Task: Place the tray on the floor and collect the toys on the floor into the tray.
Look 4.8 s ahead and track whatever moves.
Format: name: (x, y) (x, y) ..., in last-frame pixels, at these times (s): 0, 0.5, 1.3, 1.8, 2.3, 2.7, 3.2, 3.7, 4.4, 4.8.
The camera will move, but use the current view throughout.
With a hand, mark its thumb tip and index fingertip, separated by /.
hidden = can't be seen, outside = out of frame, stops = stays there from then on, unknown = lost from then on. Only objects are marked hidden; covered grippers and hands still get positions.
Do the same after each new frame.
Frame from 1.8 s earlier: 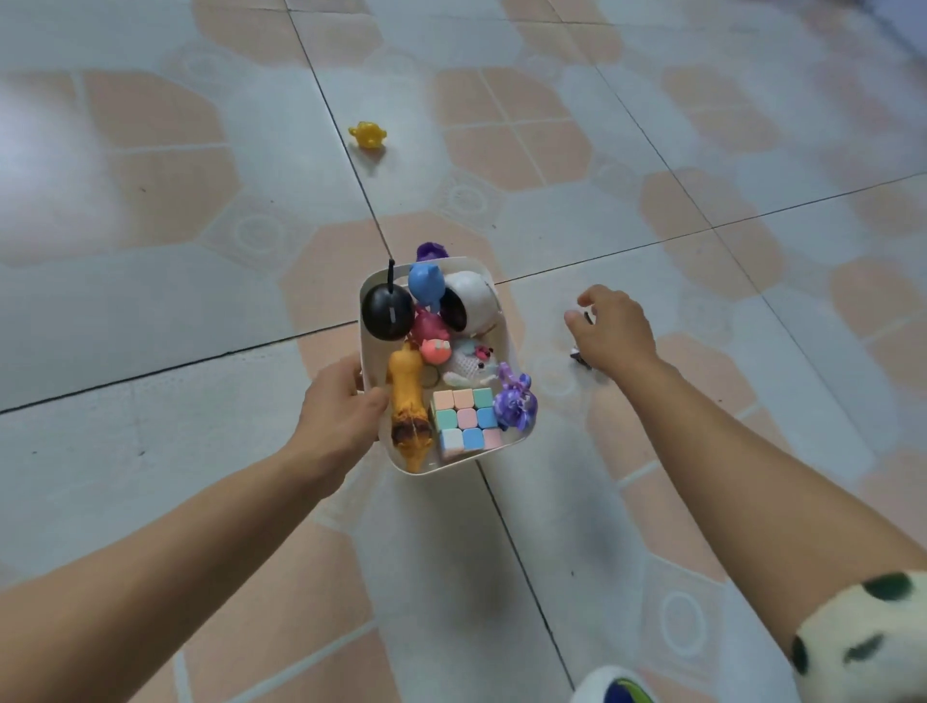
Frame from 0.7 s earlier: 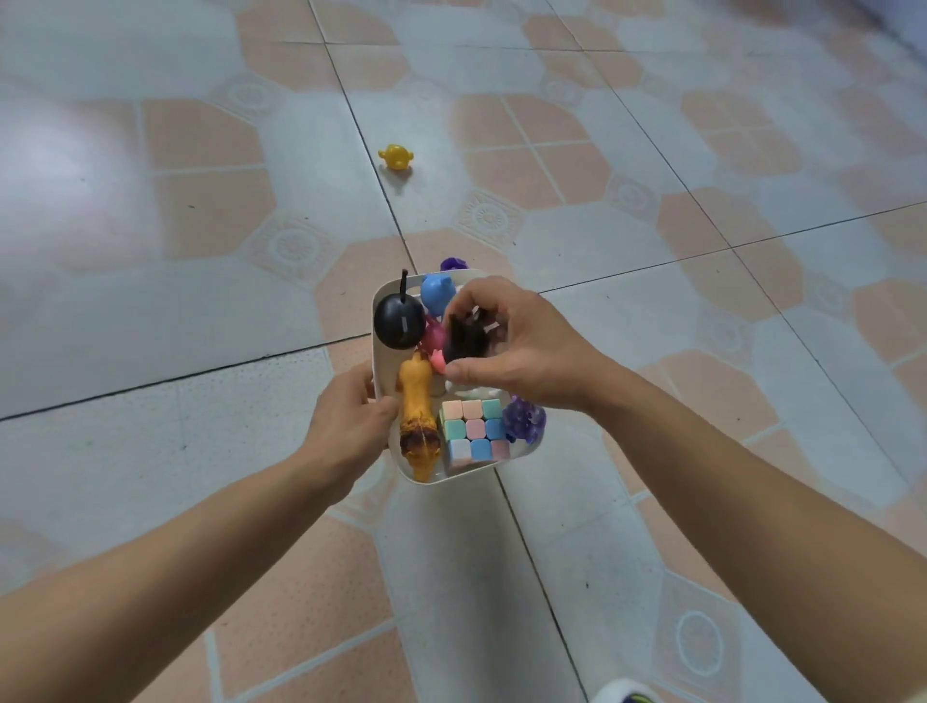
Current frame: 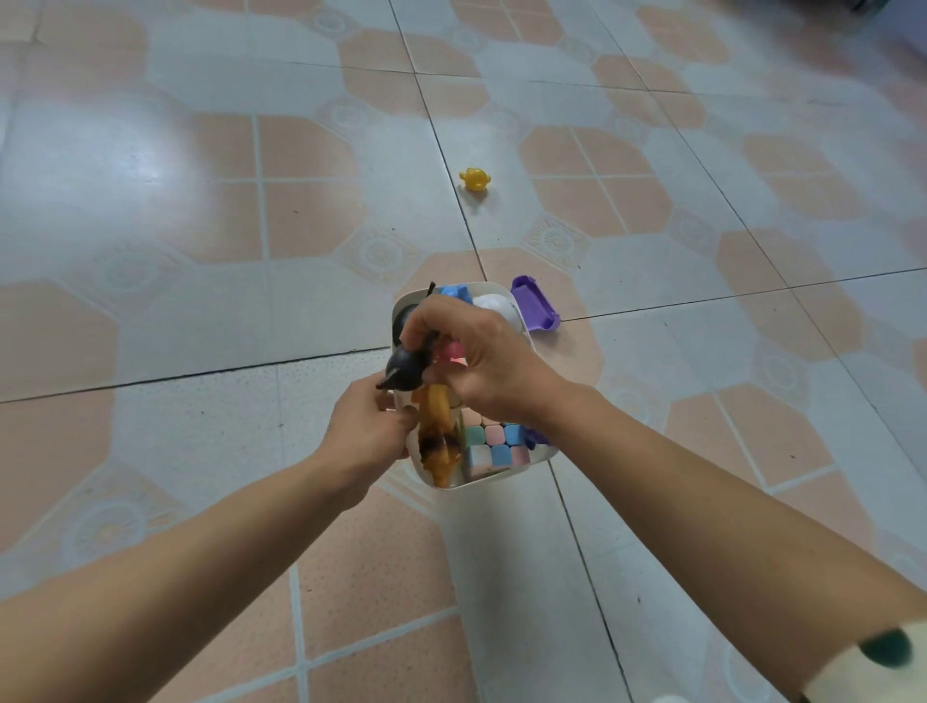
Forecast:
white plastic tray: (472, 388) (411, 380) (355, 298) (432, 270) (461, 296) (462, 296) (460, 286) (445, 281) (427, 235) (416, 238)
black and white figurine: (406, 368) (374, 382) (377, 331) stops
purple toy tub: (535, 304) (535, 304) (531, 295) (529, 289) (514, 289) (531, 200) (479, 286) hidden hidden hidden
small yellow toy: (475, 180) (475, 180) (475, 180) (475, 180) (475, 180) (475, 180) (475, 180) (475, 180) (467, 180) (456, 158)
left hand: (419, 408)/(434, 395) (353, 394)/(364, 384) (306, 313)/(317, 308) (388, 288)/(404, 279) (417, 324)/(435, 306) (423, 324)/(437, 311) (443, 313)/(442, 300) (426, 306)/(423, 292) (409, 253)/(402, 241) (399, 257)/(392, 247)
right hand: (432, 375)/(412, 344) (358, 384)/(316, 364) (356, 244)/(300, 212) (528, 302)/(523, 269) (512, 319)/(506, 275) (519, 244)/(513, 180) (475, 320)/(461, 269) (463, 204)/(466, 186) (471, 188)/(459, 164) (448, 156)/(453, 155)

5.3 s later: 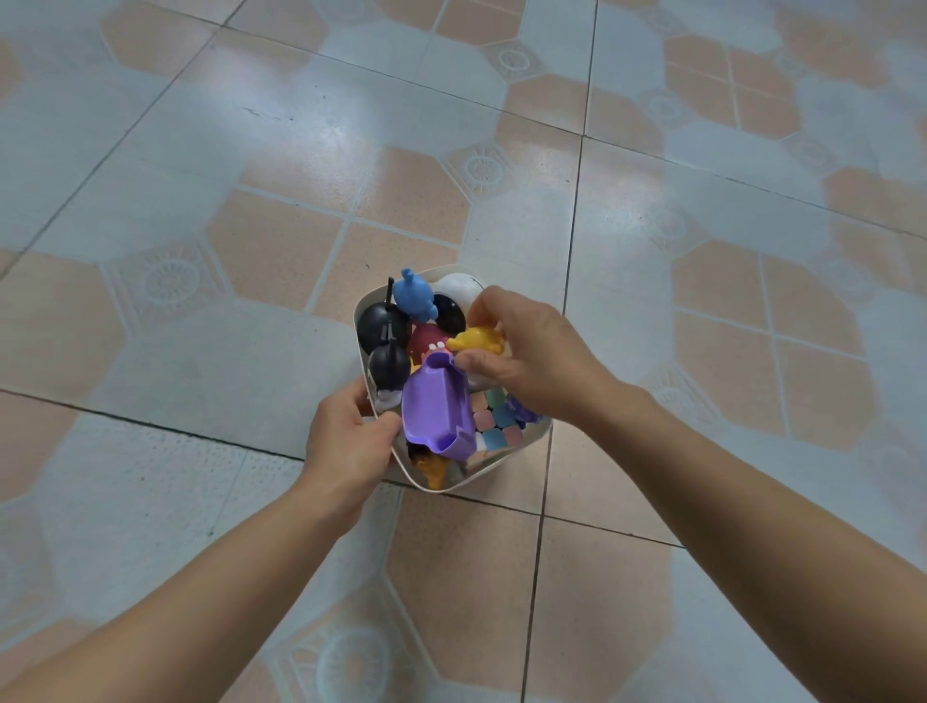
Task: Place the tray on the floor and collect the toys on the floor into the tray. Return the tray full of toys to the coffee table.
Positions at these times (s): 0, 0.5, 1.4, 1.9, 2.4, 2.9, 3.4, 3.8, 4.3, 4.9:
white plastic tray: (450, 380) (382, 370) hidden hidden hidden hidden hidden hidden hidden hidden
left hand: (411, 407)/(417, 388) (324, 403)/(321, 385) unknown
right hand: (449, 354)/(470, 324) (390, 296)/(413, 267) unknown

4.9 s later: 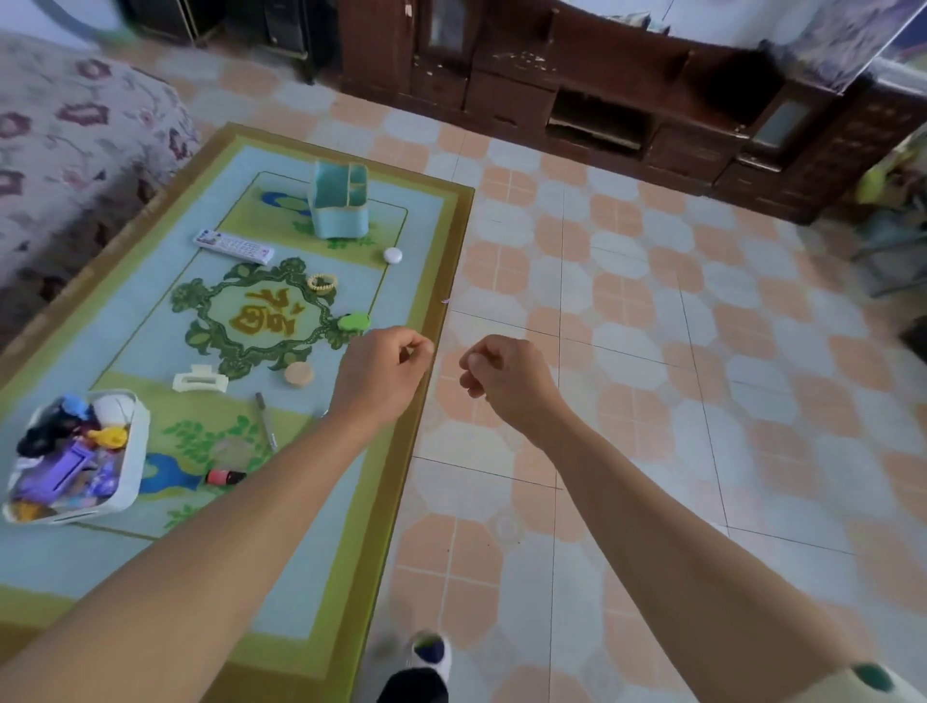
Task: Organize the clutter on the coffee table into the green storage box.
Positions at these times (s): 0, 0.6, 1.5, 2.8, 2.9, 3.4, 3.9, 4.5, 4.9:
green storage box: (339, 199) (339, 199) (336, 191) (250, 277) (244, 282) (249, 287) (255, 281) (278, 264) (290, 256)
white remote control: (235, 246) (235, 246) (235, 246) (235, 246) (235, 246) (228, 261) (232, 197) (279, 276) (309, 283)
left hand: (426, 342)/(428, 357) (368, 144)/(370, 166) (316, 190)/(308, 188) (241, 283)/(237, 285) (234, 292)/(230, 291) (235, 302)/(233, 293) (239, 291)/(238, 287) (265, 277)/(261, 266) (281, 263)/(277, 258)
right hand: (481, 359)/(466, 373) (423, 164)/(416, 176) (360, 198)/(367, 197) (257, 211)/(266, 222) (249, 220)/(256, 226) (245, 260)/(246, 243) (233, 189)/(216, 175) (270, 219)/(256, 203) (320, 185)/(317, 191)

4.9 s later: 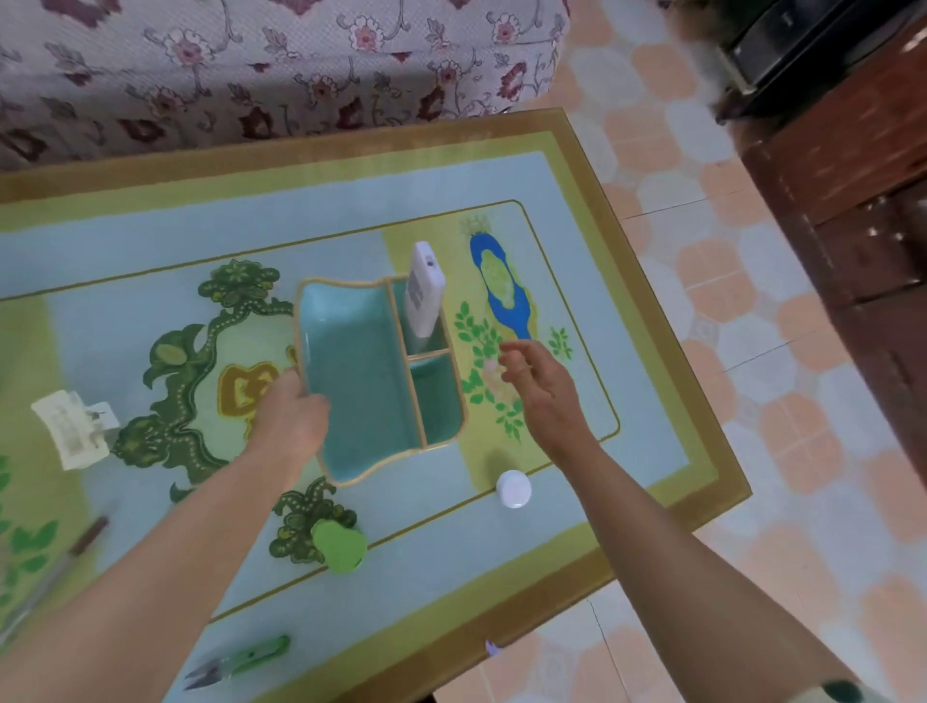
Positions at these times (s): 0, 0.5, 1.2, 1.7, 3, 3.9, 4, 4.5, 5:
green storage box: (380, 377) (452, 433) (428, 433) (341, 441) (263, 464) (239, 442) (235, 451) (204, 469) (208, 456)
small white round jar: (513, 488) (513, 498) (456, 378) (278, 395) (201, 427) stops
yellow spiral hair tie: hidden hidden hidden hidden (390, 426) (216, 415) (204, 403) (162, 436) (144, 436)
left hand: (320, 405)/(336, 382) (396, 447)/(423, 429) (383, 445)/(410, 426) (261, 477)/(282, 438) (185, 513)/(206, 470) (181, 488)/(194, 463) (173, 488)/(187, 464) (135, 517)/(151, 483) (135, 518)/(150, 487)
right hand: (508, 356)/(501, 350) (497, 510)/(517, 476) (450, 418)/(466, 345) (285, 405)/(281, 374) (389, 450)/(389, 436) (170, 469)/(167, 464) (168, 439)/(171, 443) (136, 467)/(125, 476) (338, 483)/(330, 483)

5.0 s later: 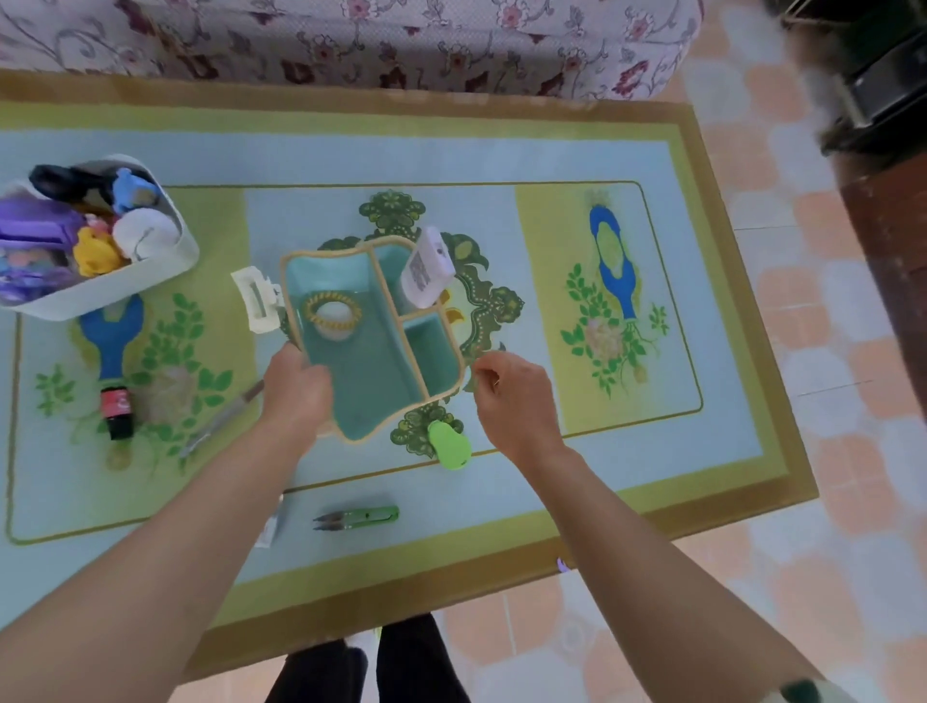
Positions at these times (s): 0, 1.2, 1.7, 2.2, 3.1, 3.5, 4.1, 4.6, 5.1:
green storage box: (372, 336) (323, 342) (239, 364) (96, 415) outside outside (47, 451) (40, 456) (58, 443)
light green plastic case: (449, 445) (346, 341) (279, 335) (154, 403) stops
red bottle with black cap: (116, 410) (116, 410) (116, 410) (118, 407) (122, 402) (154, 390) (56, 499) (87, 487) (115, 475)
left hand: (316, 371)/(324, 352) (299, 381)/(299, 365) (201, 415)/(207, 400) (64, 463)/(75, 454) outside outside outside/(9, 469) outside outside/(20, 464)
right hand: (487, 373)/(477, 374) (308, 372)/(335, 340) (202, 394)/(210, 384) (92, 432)/(71, 424) (86, 416)/(99, 384) (115, 411)/(125, 381) (25, 510)/(18, 504) (24, 521)/(24, 531) (207, 407)/(198, 406)

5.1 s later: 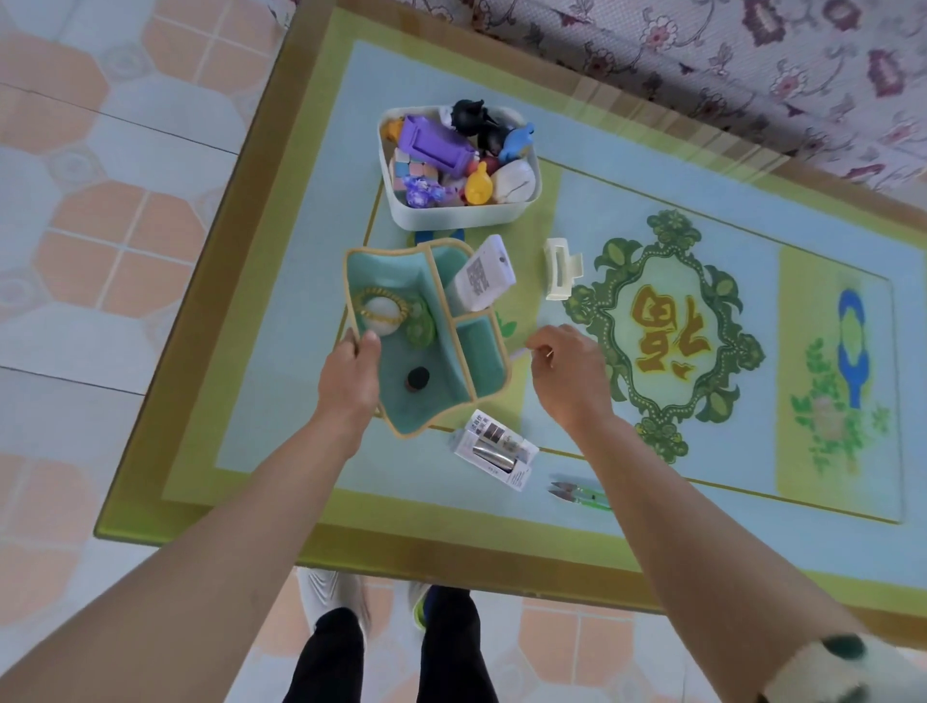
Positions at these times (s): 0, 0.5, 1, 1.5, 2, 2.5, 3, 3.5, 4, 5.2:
green storage box: (424, 333) (431, 329) (428, 327) (427, 326) (429, 326) (437, 334) (482, 347) (497, 320) (498, 314) (505, 303)
gray pen with brown tip: (519, 354) (527, 339) (537, 322) (489, 384) (523, 369) stops
packaged nail clipper: (497, 449) (497, 449) (497, 449) (497, 449) (488, 446) (590, 399) (569, 380) (583, 335) stops
cream hair claw clip: (562, 268) (562, 268) (562, 268) (562, 268) (562, 268) (562, 268) (562, 268) (562, 268) (568, 274) (596, 271)
left hand: (369, 327)/(382, 339) (373, 319)/(384, 328) (376, 332)/(374, 332) (377, 339)/(376, 341) (380, 342)/(379, 340) (398, 372)/(395, 357) (438, 367)/(439, 357) (462, 349)/(460, 337) (458, 349)/(453, 336) (459, 317)/(468, 332)
right hand: (547, 348)/(529, 344) (527, 364)/(505, 347) (550, 317)/(553, 308) (492, 385)/(497, 374) (494, 478)/(516, 427) (594, 444)/(619, 399) (605, 403)/(577, 337) (610, 371)/(593, 306) (624, 284)/(607, 277) (646, 263)/(656, 272)

